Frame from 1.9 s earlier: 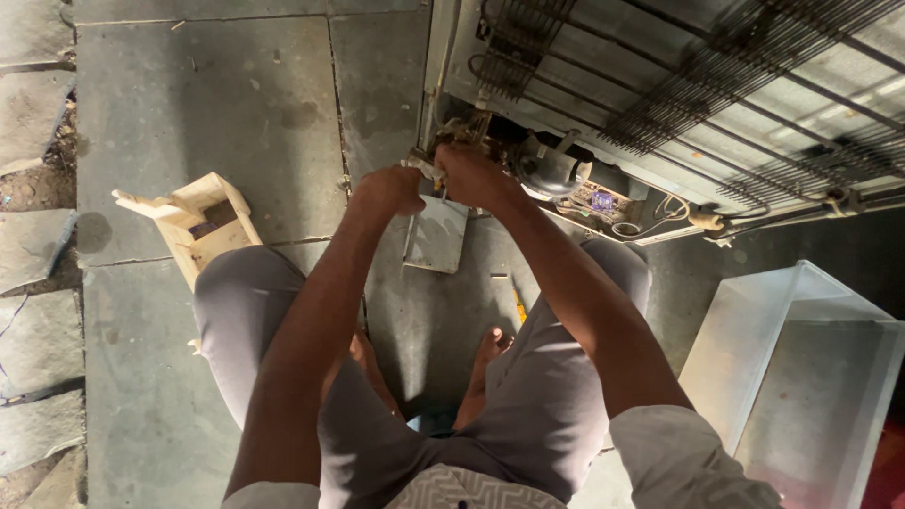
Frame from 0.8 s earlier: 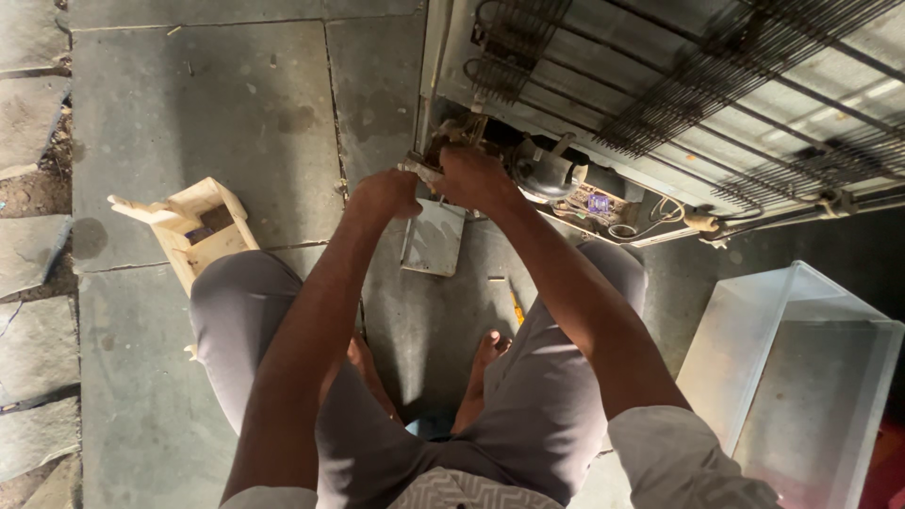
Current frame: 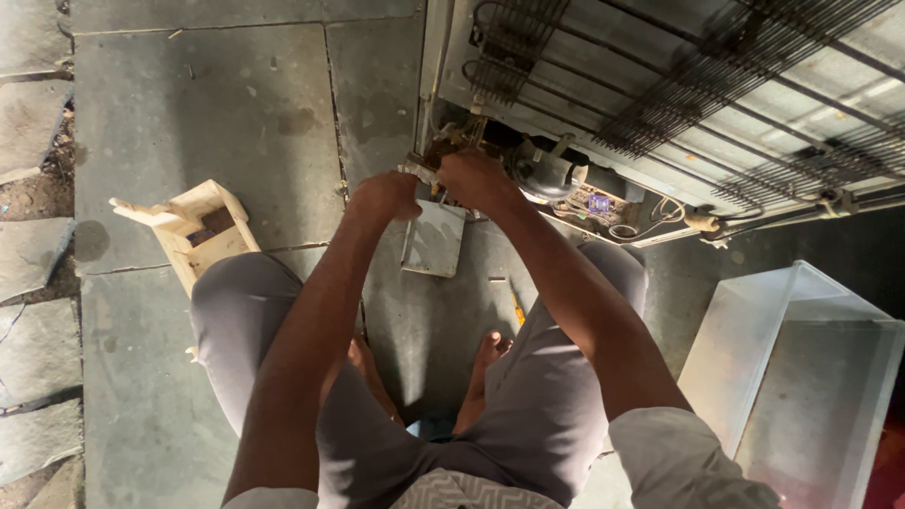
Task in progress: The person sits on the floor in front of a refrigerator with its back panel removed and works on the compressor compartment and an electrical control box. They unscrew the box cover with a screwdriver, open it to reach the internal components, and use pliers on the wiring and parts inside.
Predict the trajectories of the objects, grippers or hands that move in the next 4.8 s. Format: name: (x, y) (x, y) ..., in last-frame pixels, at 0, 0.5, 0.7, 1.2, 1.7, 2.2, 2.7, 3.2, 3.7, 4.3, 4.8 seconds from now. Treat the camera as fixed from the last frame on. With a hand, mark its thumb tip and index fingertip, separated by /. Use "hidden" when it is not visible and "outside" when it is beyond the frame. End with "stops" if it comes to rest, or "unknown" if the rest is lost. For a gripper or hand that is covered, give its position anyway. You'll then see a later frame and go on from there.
left hand: (408, 210)/(407, 193) (409, 209)/(408, 192) (409, 209)/(407, 192) (410, 209)/(409, 191) (409, 208)/(407, 191) (408, 209)/(410, 192) (422, 220)/(422, 188) (440, 222)/(434, 199) (440, 217)/(438, 202) (431, 210)/(425, 195) (406, 211)/(402, 206)
right hand: (444, 180)/(449, 179) (441, 178)/(445, 173) (436, 181)/(444, 172) (443, 177)/(443, 170) (448, 181)/(444, 171) (449, 180)/(447, 172) (438, 178)/(443, 173) (429, 182)/(441, 175) (444, 193)/(451, 182) (463, 191)/(459, 183) (460, 193)/(451, 185)

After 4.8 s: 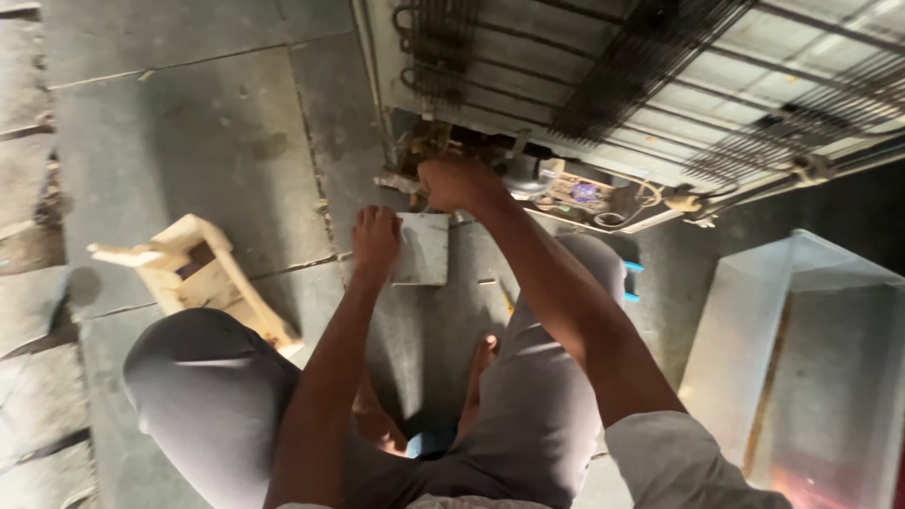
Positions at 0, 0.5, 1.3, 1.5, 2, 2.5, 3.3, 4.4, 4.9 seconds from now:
flat grey metal box cover: (420, 249) (420, 249) (420, 249) (420, 249) (420, 249) (420, 249) (425, 246) (422, 244) (401, 241)
yellow-handled screwdriver: (508, 301) (508, 301) (508, 301) (508, 301) (508, 301) (508, 301) (508, 301) (507, 305) (444, 265)
green-handled screwdriver: hidden (405, 204) (420, 208) (417, 210) (417, 207) (440, 217) (474, 243) (556, 270) (556, 270)
left hand: (394, 222)/(388, 217) (244, 289)/(239, 286) (201, 330)/(195, 308) (205, 330)/(199, 308) (257, 275)/(255, 262) (406, 270)/(392, 254) (412, 273)/(400, 243) (458, 274)/(408, 224) (415, 271)/(393, 235)
right hand: (441, 198)/(431, 192) (427, 196)/(412, 190) (439, 197)/(425, 191) (441, 199)/(425, 191) (438, 198)/(424, 191) (444, 217)/(447, 208) (480, 232)/(493, 233) (494, 303)/(515, 294) (448, 269)/(450, 263)

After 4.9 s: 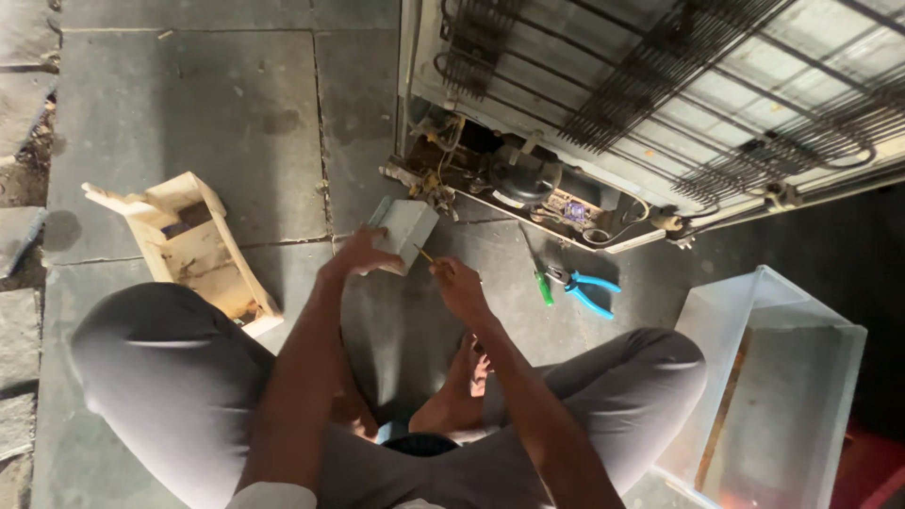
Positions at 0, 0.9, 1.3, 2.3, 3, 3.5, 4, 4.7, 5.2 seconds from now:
grey metal control box: (404, 235) (407, 231) (409, 232) (407, 230) (407, 231) (411, 228) (413, 227) (410, 229) (424, 221)
yellow-handled screwdriver: (433, 262) (416, 249) (421, 248) (418, 247) (416, 246) (422, 240) (424, 234) (416, 243) hidden
left hand: (402, 266)/(385, 230) (410, 263)/(376, 228) (415, 267)/(373, 232) (412, 264)/(375, 234) (410, 267)/(385, 241) (419, 262)/(388, 237) (422, 264)/(390, 235) (412, 266)/(390, 242) (428, 265)/(394, 229)
right hand: (435, 268)/(437, 263) (422, 252)/(425, 247) (424, 244)/(423, 244) (422, 246)/(420, 245) (423, 247)/(421, 245) (423, 242)/(427, 242) (422, 237)/(429, 233) (421, 245)/(421, 244) (408, 240)/(415, 240)

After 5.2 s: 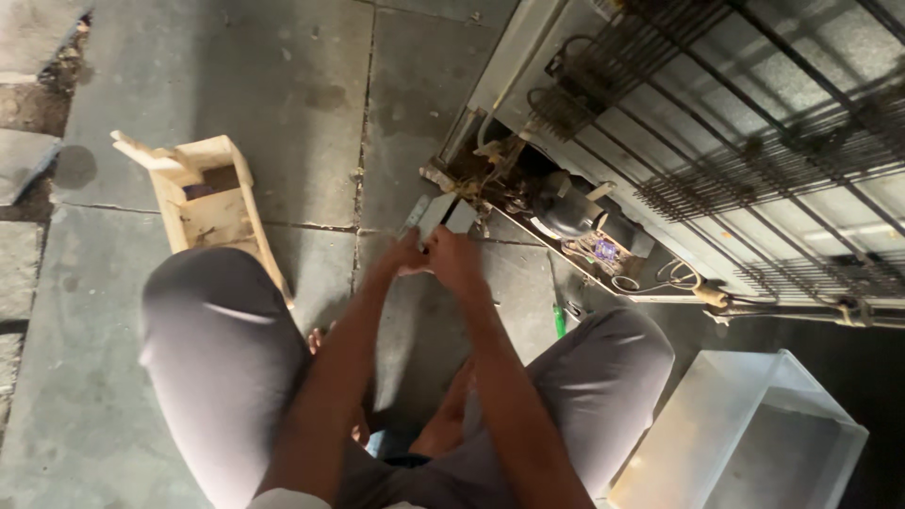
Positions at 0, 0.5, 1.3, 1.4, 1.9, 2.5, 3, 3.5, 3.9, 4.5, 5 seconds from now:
flat grey metal box cover: (433, 216) (435, 218) (434, 216) (429, 217) (429, 214) (425, 210) (418, 207) stops
left hand: (445, 267)/(416, 222) (452, 261)/(417, 218) (442, 252)/(412, 218) (438, 248)/(411, 220) (436, 242)/(408, 216) (426, 235)/(412, 216) (421, 231)/(414, 216) (417, 230)/(420, 217) (413, 227)/(412, 218) (409, 228)/(414, 218) (417, 229)/(414, 218)
right hand: (431, 239)/(438, 240) (432, 244)/(439, 242) (458, 251)/(462, 248) (461, 254)/(465, 249) (476, 259)/(482, 259) (479, 261)/(484, 259) (476, 262)/(482, 262) (476, 264)/(481, 263) (472, 269)/(477, 267) (470, 275)/(478, 271) (470, 279)/(478, 274)

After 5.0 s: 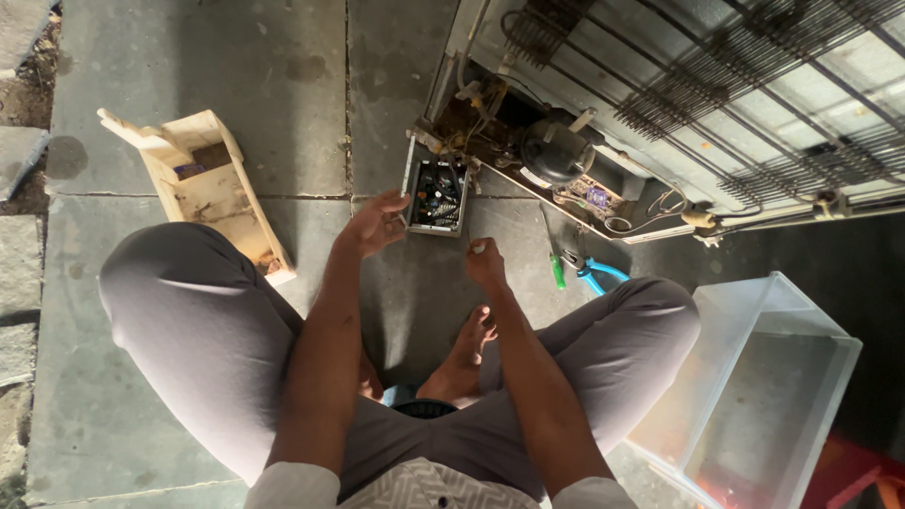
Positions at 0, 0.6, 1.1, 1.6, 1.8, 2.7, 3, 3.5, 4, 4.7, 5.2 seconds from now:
flat grey metal box cover: (409, 171) (423, 179) (433, 186) (436, 197) (437, 198) (489, 203) (486, 203) (375, 205) (357, 223) stops
left hand: (408, 195)/(404, 188) (436, 205)/(406, 189) (456, 218)/(413, 189) (410, 212)/(403, 207) (409, 213)/(405, 214) (409, 204)/(403, 210) (414, 199)/(406, 205) (336, 162)/(360, 169) (347, 203)/(325, 199) (393, 188)/(379, 205) (424, 217)/(415, 207)
right hand: (466, 243)/(473, 238) (462, 245)/(474, 237) (465, 202)/(461, 209) (440, 201)/(441, 205) (441, 203)/(439, 204) (504, 213)/(495, 210) (497, 211)/(497, 203) (387, 239)/(389, 221) (373, 265)/(360, 255) (537, 250)/(566, 242) (522, 259)/(536, 271)

